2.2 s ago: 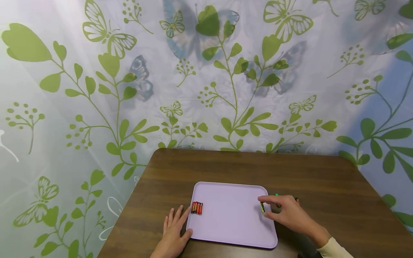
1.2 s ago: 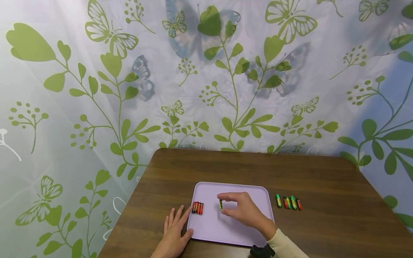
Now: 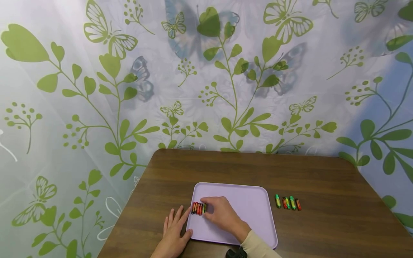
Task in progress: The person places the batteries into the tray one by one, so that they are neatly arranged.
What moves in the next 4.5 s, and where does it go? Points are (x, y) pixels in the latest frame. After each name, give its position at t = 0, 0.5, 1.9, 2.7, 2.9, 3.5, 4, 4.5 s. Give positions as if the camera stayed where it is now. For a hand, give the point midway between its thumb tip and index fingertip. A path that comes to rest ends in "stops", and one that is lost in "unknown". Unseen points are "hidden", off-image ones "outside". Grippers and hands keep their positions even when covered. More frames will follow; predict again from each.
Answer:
red and black battery: (298, 204) (298, 204) hidden (298, 204) (298, 203) (296, 201) (268, 201) (244, 202)
right hand: (205, 209) (205, 208) (272, 204) (299, 203) (299, 203) (297, 200) (271, 201) (246, 202)

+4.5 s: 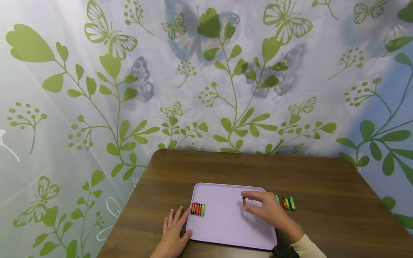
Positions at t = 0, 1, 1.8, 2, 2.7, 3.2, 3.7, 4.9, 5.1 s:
red and black battery: (245, 202) (215, 209) (208, 211) stops
right hand: (246, 202) (216, 210) (208, 212) (208, 212) (226, 204) (249, 205) (280, 206) (295, 202) (294, 203)

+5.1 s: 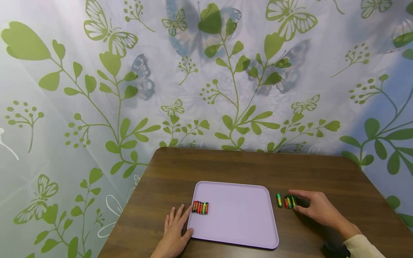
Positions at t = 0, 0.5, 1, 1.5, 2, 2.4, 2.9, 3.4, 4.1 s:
large green and yellow battery: (294, 201) (283, 201) (263, 198) (238, 197) (220, 202) (212, 207) stops
right hand: (295, 201) (285, 201) (264, 199) (240, 198) (221, 203) (214, 208) (211, 208) (218, 206) (253, 200)

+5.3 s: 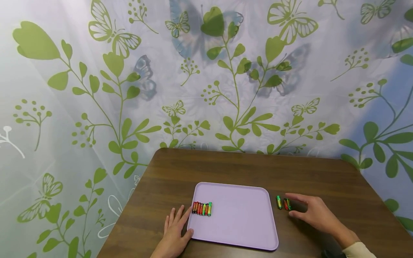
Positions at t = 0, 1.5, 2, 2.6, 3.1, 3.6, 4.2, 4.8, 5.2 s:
small green and yellow battery: (289, 205) (277, 204) (259, 199) (234, 203) (222, 205) (214, 208) stops
right hand: (290, 205) (279, 204) (261, 200) (237, 203) (223, 205) (216, 209) (218, 208) (239, 207) (259, 206)

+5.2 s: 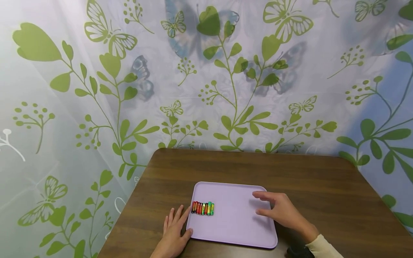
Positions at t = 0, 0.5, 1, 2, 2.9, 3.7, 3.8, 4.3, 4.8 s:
red and black battery: (284, 202) (284, 202) (284, 202) (284, 202) (271, 200) (240, 200) (238, 200) (220, 205) (215, 207)
right hand: (258, 204) (277, 203) (285, 202) (286, 201) (273, 199) (242, 201) (239, 201) (223, 205) (216, 208)

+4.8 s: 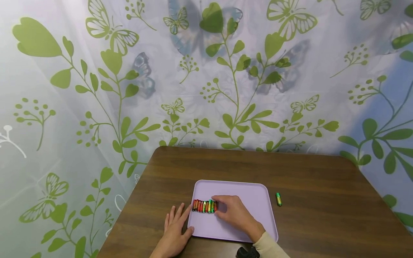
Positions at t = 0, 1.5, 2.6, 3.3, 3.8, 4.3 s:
large green and yellow battery: (278, 199) (278, 199) (280, 200) (254, 197) (234, 202) hidden
right hand: (217, 207) (272, 199) (280, 199) (256, 198) (235, 203) unknown

